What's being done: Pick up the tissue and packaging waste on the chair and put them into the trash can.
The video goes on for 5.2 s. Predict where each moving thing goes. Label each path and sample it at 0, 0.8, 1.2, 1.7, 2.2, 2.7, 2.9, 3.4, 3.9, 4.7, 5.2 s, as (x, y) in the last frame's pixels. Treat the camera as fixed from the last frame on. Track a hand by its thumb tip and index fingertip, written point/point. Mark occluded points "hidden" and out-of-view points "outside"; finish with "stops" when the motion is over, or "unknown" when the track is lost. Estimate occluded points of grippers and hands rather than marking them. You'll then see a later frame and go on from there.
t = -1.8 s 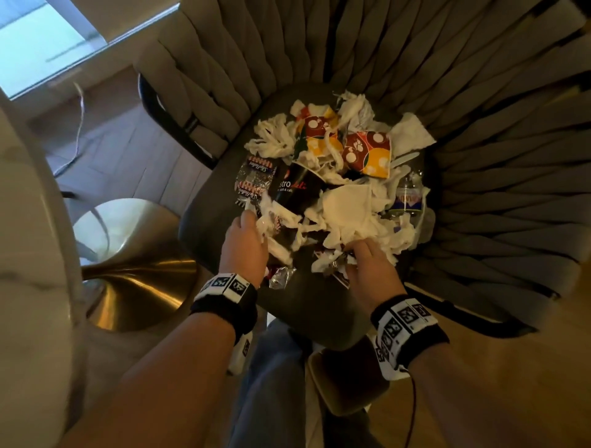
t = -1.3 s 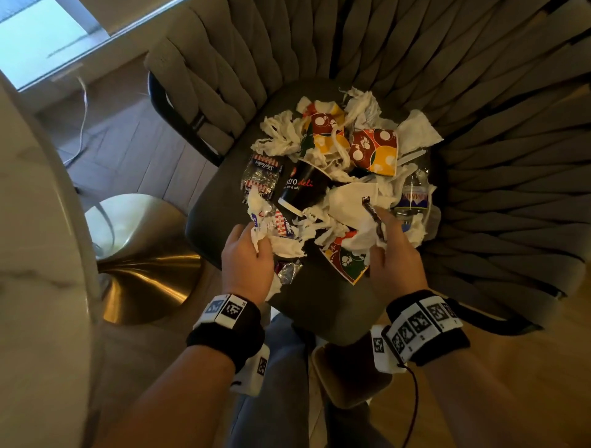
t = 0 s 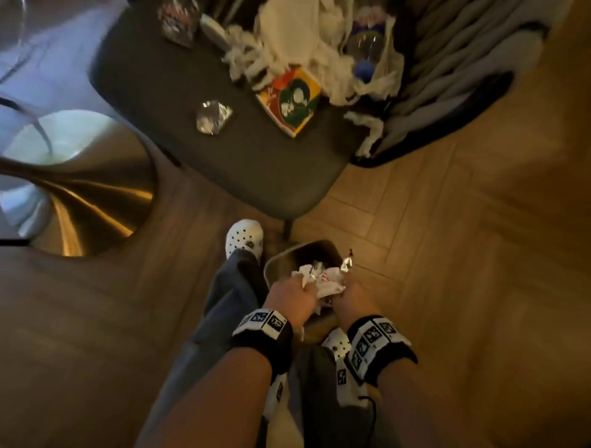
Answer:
bunch of white tissue with printed wrapper: (319, 279) (305, 263) (296, 265) (296, 265) (296, 265) (296, 265) (296, 265) hidden hidden hidden hidden
small silver foil wrapper: (213, 116) (213, 116) (213, 116) (178, 14) hidden hidden hidden hidden hidden hidden hidden
black paper cup: (229, 14) (229, 14) (229, 14) (229, 14) outside (214, 4) (269, 164) (310, 289) hidden hidden hidden
flattened red, green and yellow paper cup: (290, 100) (290, 100) (290, 100) (281, 52) outside outside (397, 109) (330, 281) (311, 249) hidden hidden
wad of white tissue strips: hidden hidden hidden hidden hidden (259, 56) (259, 56) (259, 56) (259, 56) (250, 31) (272, 57)
long crumpled white tissue: (337, 74) (337, 74) (337, 74) (337, 74) (337, 74) (337, 74) (337, 74) (337, 74) (337, 74) (317, 1) outside
left hand: (310, 285)/(307, 291) (314, 269)/(305, 268) (231, 119)/(199, 76) (185, 23)/(185, 12) outside (253, 36)/outside (308, 198)/(258, 133) (326, 309)/(284, 269) (271, 206)/(274, 193) (220, 19)/outside (244, 41)/(245, 6)
right hand: (334, 290)/(332, 283) (344, 263)/(340, 264) (310, 111)/(326, 111) (282, 66)/(296, 53) outside outside (384, 135)/(397, 116) (325, 298)/(333, 277) (337, 160)/(354, 139) (268, 50)/(289, 18) (292, 53)/(299, 35)

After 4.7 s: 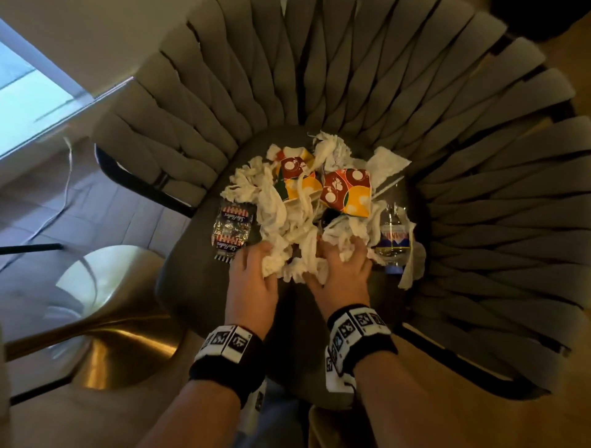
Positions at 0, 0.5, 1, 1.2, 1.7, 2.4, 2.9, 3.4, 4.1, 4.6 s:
wad of white tissue strips: (286, 231) (303, 235) (291, 250) (294, 222) (310, 238) (268, 261) (290, 272) (331, 391) (351, 429) outside
long crumpled white tissue: (349, 233) (356, 243) (364, 233) (364, 256) (353, 278) (342, 285) (391, 288) (438, 405) (374, 410) (347, 416)
crushed yellow and green paper packaging: (295, 175) (284, 195) (277, 204) (275, 194) stops
left hand: (273, 269)/(271, 243) (287, 261)/(285, 229) (291, 267)/(282, 240) (292, 235)/(287, 208) (318, 269)/(313, 249) (288, 267)/(263, 236) (300, 284)/(288, 262) (355, 417)/(350, 417) (363, 427)/(335, 403) outside/(352, 441)
right hand: (311, 274)/(325, 243) (335, 290)/(339, 271) (332, 270)/(342, 245) (346, 275)/(353, 251) (335, 321)/(341, 298) (326, 296)/(341, 276) (369, 298)/(381, 279) (410, 431)/(401, 395) (359, 426)/(368, 406) (388, 446)/(386, 435)

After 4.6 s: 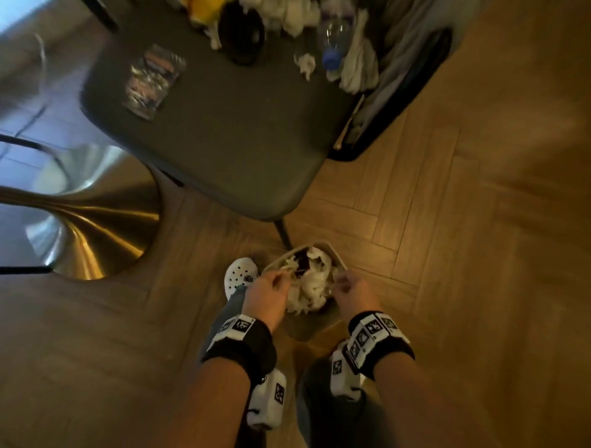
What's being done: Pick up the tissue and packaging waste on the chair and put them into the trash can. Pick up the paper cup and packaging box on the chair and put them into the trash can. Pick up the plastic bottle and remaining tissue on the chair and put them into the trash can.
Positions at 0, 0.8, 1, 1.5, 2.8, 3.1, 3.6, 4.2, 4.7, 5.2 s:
silver printed snack wrapper: (153, 80) (169, 76) (179, 78) outside (186, 183) (259, 282) (292, 280) (289, 286) stops
crushed yellow and green paper packaging: (205, 9) (205, 9) (205, 9) (224, 9) (225, 174) (278, 275) (301, 281) (312, 280) stops
crushed red and yellow paper cup: outside outside outside outside (266, 171) (306, 294) (327, 282) (329, 286) (329, 286) hidden
black plastic cup lid: (242, 32) (242, 32) (242, 32) (244, 17) (298, 135) (330, 280) (313, 275) hidden hidden hidden
clear plastic bottle: (335, 32) (335, 32) (335, 32) (335, 32) (335, 32) (335, 32) (335, 32) (335, 32) (337, 14) (329, 41)
left hand: (289, 274)/(292, 275) (184, 86)/(139, 48) (175, 78)/(160, 64) outside (213, 177)/(212, 173) (274, 289)/(269, 284) (305, 292)/(281, 274) (265, 238)/(263, 234) (203, 35)/(198, 25) (268, 30)/(231, 13)
right hand: (332, 286)/(332, 279) (290, 84)/(295, 70) (279, 65)/(275, 61) (236, 10)/(250, 22) (293, 138)/(298, 124) (326, 287)/(332, 282) (317, 291)/(328, 278) (324, 235)/(322, 235) (307, 31)/(364, 35) (293, 70)/(338, 71)

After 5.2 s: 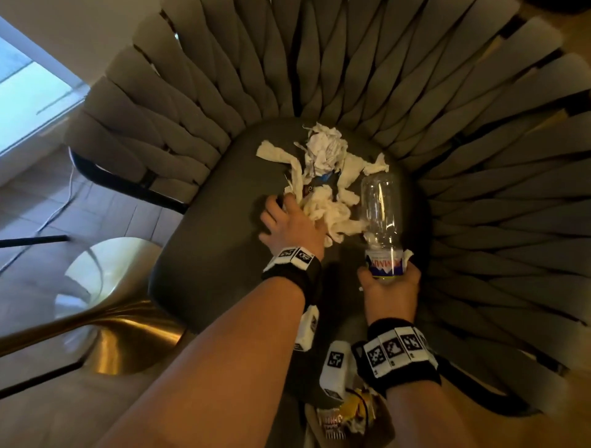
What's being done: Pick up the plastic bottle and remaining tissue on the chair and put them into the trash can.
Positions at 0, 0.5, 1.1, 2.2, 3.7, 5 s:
clear plastic bottle: (382, 226) (388, 223) (381, 365) (358, 410) hidden (349, 422)
tangle of white tissue scraps: (325, 212) (290, 238) (321, 405) (331, 395) hidden (325, 410)
crumpled white paper ball: (325, 150) (325, 150) (325, 150) hidden (340, 180) outside
small dark brown wrapper: (298, 218) (298, 218) (298, 218) hidden (289, 209) outside
left hand: (326, 221)/(289, 197) (269, 242)/(263, 235) (317, 385)/(326, 379) (349, 409)/(335, 387) (304, 220)/(305, 204) (323, 432)/(326, 428)
right hand: (353, 270)/(393, 259) (357, 267)/(394, 256) (369, 441)/(391, 405) (356, 416)/(369, 401) (330, 198)/(348, 177) outside

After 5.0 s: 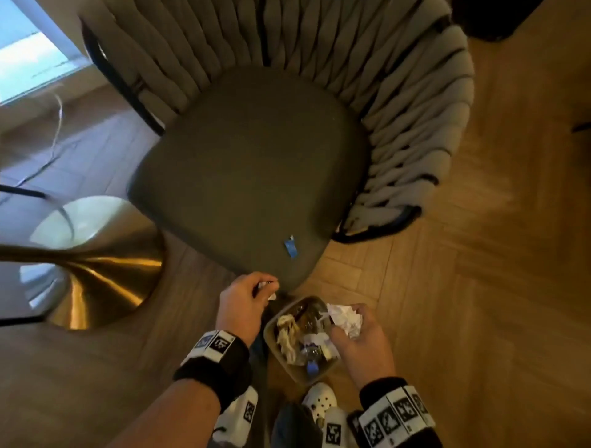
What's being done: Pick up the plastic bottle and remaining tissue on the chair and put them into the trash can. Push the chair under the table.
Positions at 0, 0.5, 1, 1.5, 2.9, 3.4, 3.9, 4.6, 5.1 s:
crumpled white paper ball: (344, 320) (316, 322) (307, 312) (307, 312) (307, 312) (307, 312) (307, 312) hidden hidden
small dark brown wrapper: (265, 286) (288, 345) hidden hidden hidden hidden hidden hidden hidden
left hand: (272, 282)/(275, 280) (293, 339)/(293, 336) (287, 346)/(287, 338) unknown
right hand: (327, 330)/(335, 314) (302, 337)/(322, 317) (316, 328)/(317, 322) unknown

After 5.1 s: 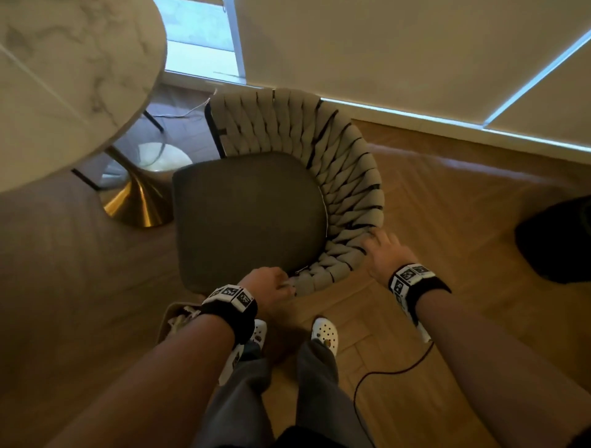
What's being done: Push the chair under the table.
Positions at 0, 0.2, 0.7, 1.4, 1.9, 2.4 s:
woven-back grey chair: (277, 203) (276, 202) (271, 200) (230, 199) (224, 200) (210, 195)
left hand: (292, 289)/(287, 278) (298, 307)/(291, 279) (274, 300)/(281, 286) (127, 273)/(144, 266) (201, 302)/(204, 262) (192, 280)/(196, 259)
right hand: (369, 259)/(362, 240) (373, 246)/(357, 231) (354, 259)/(342, 240) (221, 298)/(223, 274) (262, 264)/(258, 233) (258, 255)/(264, 225)

